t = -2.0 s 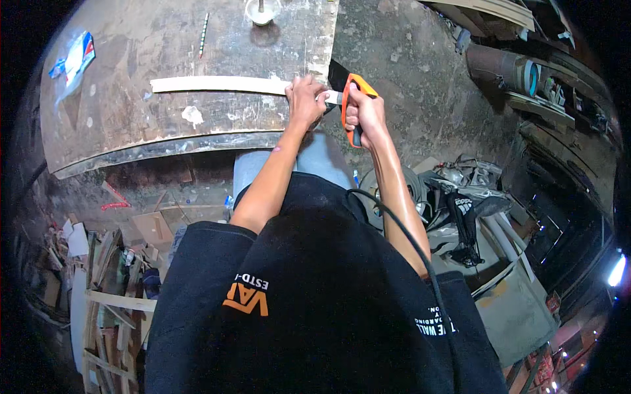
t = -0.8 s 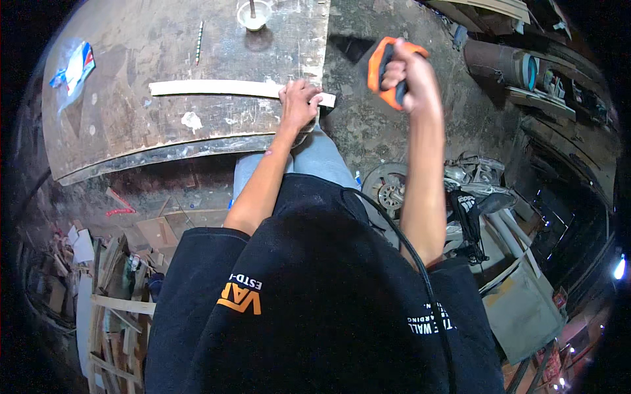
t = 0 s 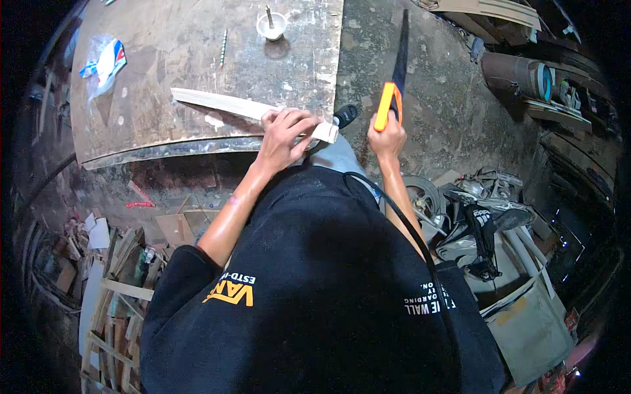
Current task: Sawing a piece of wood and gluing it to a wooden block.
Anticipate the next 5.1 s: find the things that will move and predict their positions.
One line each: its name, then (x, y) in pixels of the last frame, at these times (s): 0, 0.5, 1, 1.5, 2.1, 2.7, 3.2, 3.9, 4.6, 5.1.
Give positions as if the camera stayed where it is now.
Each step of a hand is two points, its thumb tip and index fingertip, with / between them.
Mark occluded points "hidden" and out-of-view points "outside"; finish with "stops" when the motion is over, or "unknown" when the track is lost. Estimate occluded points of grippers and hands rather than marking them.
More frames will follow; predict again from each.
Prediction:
hand saw with orange handle: (397, 79) (328, 76) (228, 92) (226, 92) (226, 92) (226, 92) (226, 92) (226, 92) (227, 93) (191, 78)
long pale wood strip: (252, 110) (209, 194) (191, 208) (205, 164) (237, 146) (245, 174) (240, 172) (243, 167) (218, 195) (211, 228)
left hand: (312, 138)/(320, 121) (276, 216)/(277, 195) (261, 183)/(252, 160) (271, 133)/(264, 114) (306, 129)/(304, 114) (326, 128)/(321, 117) (323, 128)/(315, 122) (321, 130)/(312, 123) (286, 160)/(274, 148) (273, 212)/(261, 203)
right hand: (375, 116)/(383, 118) (328, 149)/(336, 148) (279, 124)/(277, 117) (290, 109)/(289, 100) (320, 106)/(314, 112) (337, 78)/(339, 104) (341, 76)/(336, 101) (344, 79)/(329, 105) (276, 117)/(275, 112) (268, 136)/(263, 122)

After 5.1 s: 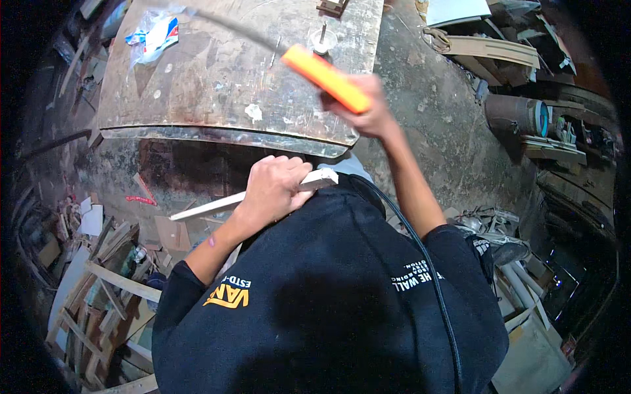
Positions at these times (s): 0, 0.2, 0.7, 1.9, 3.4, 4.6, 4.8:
hand saw with orange handle: (276, 49) (432, 80) (428, 159) (391, 128) (376, 134) (376, 122) (374, 126)
long pale wood strip: (246, 197) (260, 177) (301, 125) (297, 116) (292, 119) stops
left hand: (312, 191)/(303, 179) (329, 176)/(322, 165) (371, 134)/(355, 126) (365, 124)/(361, 120) (360, 125)/(354, 121) (353, 126)/(350, 125) (354, 124)/(351, 123)
right hand: (328, 114)/(326, 101) (438, 160)/(441, 147) (421, 184)/(419, 194) (397, 145)/(393, 158) (377, 146)/(373, 168) (374, 129)/(371, 146) (372, 130)/(370, 146)

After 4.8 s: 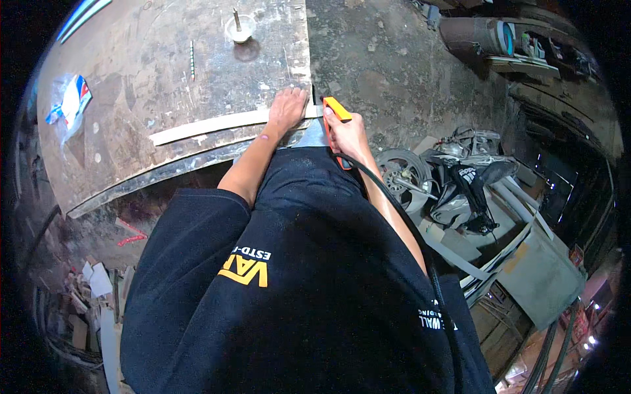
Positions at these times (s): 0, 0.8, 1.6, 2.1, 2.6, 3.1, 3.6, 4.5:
hand saw with orange handle: (327, 110) (323, 107) (326, 108) (329, 109) (330, 111) (322, 102) (326, 97) (326, 104)
right hand: (326, 110)/(328, 128) (324, 107)/(329, 126) (329, 111)/(333, 129) (332, 112)/(334, 129) (331, 113)/(335, 132) (320, 89)/(325, 102) (325, 87)/(332, 100) (326, 98)/(330, 114)

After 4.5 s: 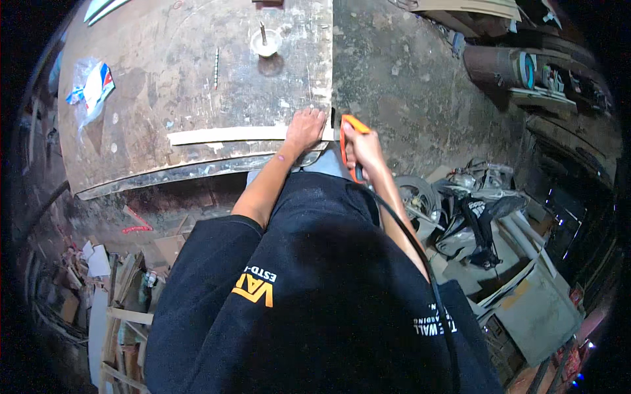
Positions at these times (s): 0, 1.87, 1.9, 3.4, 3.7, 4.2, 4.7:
hand saw with orange handle: (344, 126) (441, 120) (444, 121) (381, 89) (380, 85) (419, 98) (457, 100)
long pale wood strip: (254, 133) (220, 138) (221, 138) hidden hidden (217, 141) (217, 141)
small pale wood piece: hidden hidden hidden hidden hidden (325, 129) (380, 174)
left hand: (324, 121)/(319, 118) (292, 140)/(288, 122) (291, 140)/(289, 123) (277, 140)/(271, 139) (295, 108)/(292, 111) (319, 127)/(325, 129) (374, 172)/(383, 171)
right hand: (345, 120)/(347, 137) (421, 144)/(419, 153) (424, 146)/(421, 154) (387, 114)/(384, 120) (389, 107)/(386, 112) (413, 127)/(412, 130) (438, 147)/(447, 147)

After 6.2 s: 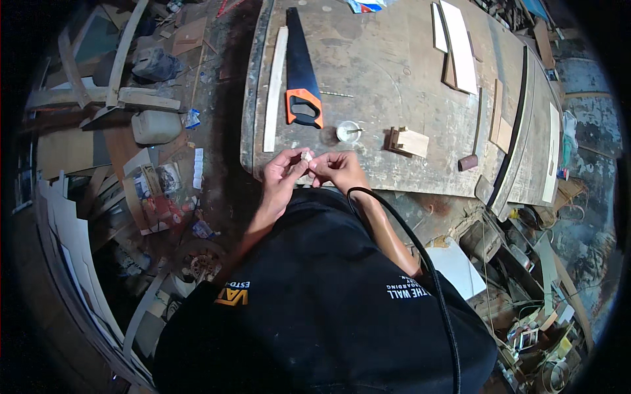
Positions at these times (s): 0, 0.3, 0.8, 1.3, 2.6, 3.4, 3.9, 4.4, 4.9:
small pale wood piece: (307, 157) (337, 180) (359, 203) (357, 216) (428, 185) (424, 182) (417, 184) stops
left hand: (306, 162)/(307, 150) (336, 184)/(336, 174) (356, 209)/(357, 200) (356, 219)/(357, 210) (430, 187)/(426, 181) (424, 187)/(423, 180) (416, 190)/(417, 176) (416, 188)/(416, 175) (413, 190)/(416, 181)
right hand: (312, 163)/(310, 169) (341, 184)/(337, 185) (362, 211)/(358, 212) (364, 226)/(359, 230) (431, 187)/(425, 192) (449, 163)/(448, 160) (435, 180)/(427, 175) (421, 184)/(417, 183) (422, 187)/(420, 187)

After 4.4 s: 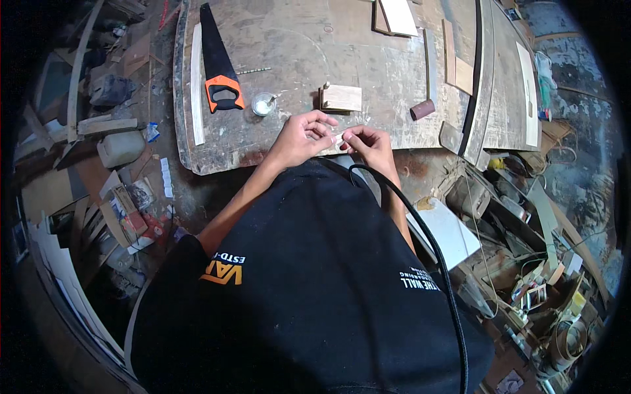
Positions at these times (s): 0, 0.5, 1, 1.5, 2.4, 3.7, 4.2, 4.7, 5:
small pale wood piece: (337, 141) (345, 143) (356, 136) (335, 132) (320, 132) (255, 148) (254, 129) (258, 121) (262, 120)
left hand: (335, 141)/(335, 128) (341, 146)/(344, 135) (354, 138)/(352, 135) (335, 136)/(333, 133) (313, 136)/(321, 139) (247, 149)/(254, 140) (247, 131)/(253, 128) (252, 121)/(258, 118) (253, 120)/(259, 117)
right hand: (346, 136)/(342, 137) (353, 141)/(352, 142) (365, 131)/(363, 134) (372, 110)/(366, 115) (321, 136)/(322, 129) (278, 105)/(287, 94) (281, 101)/(285, 101) stops

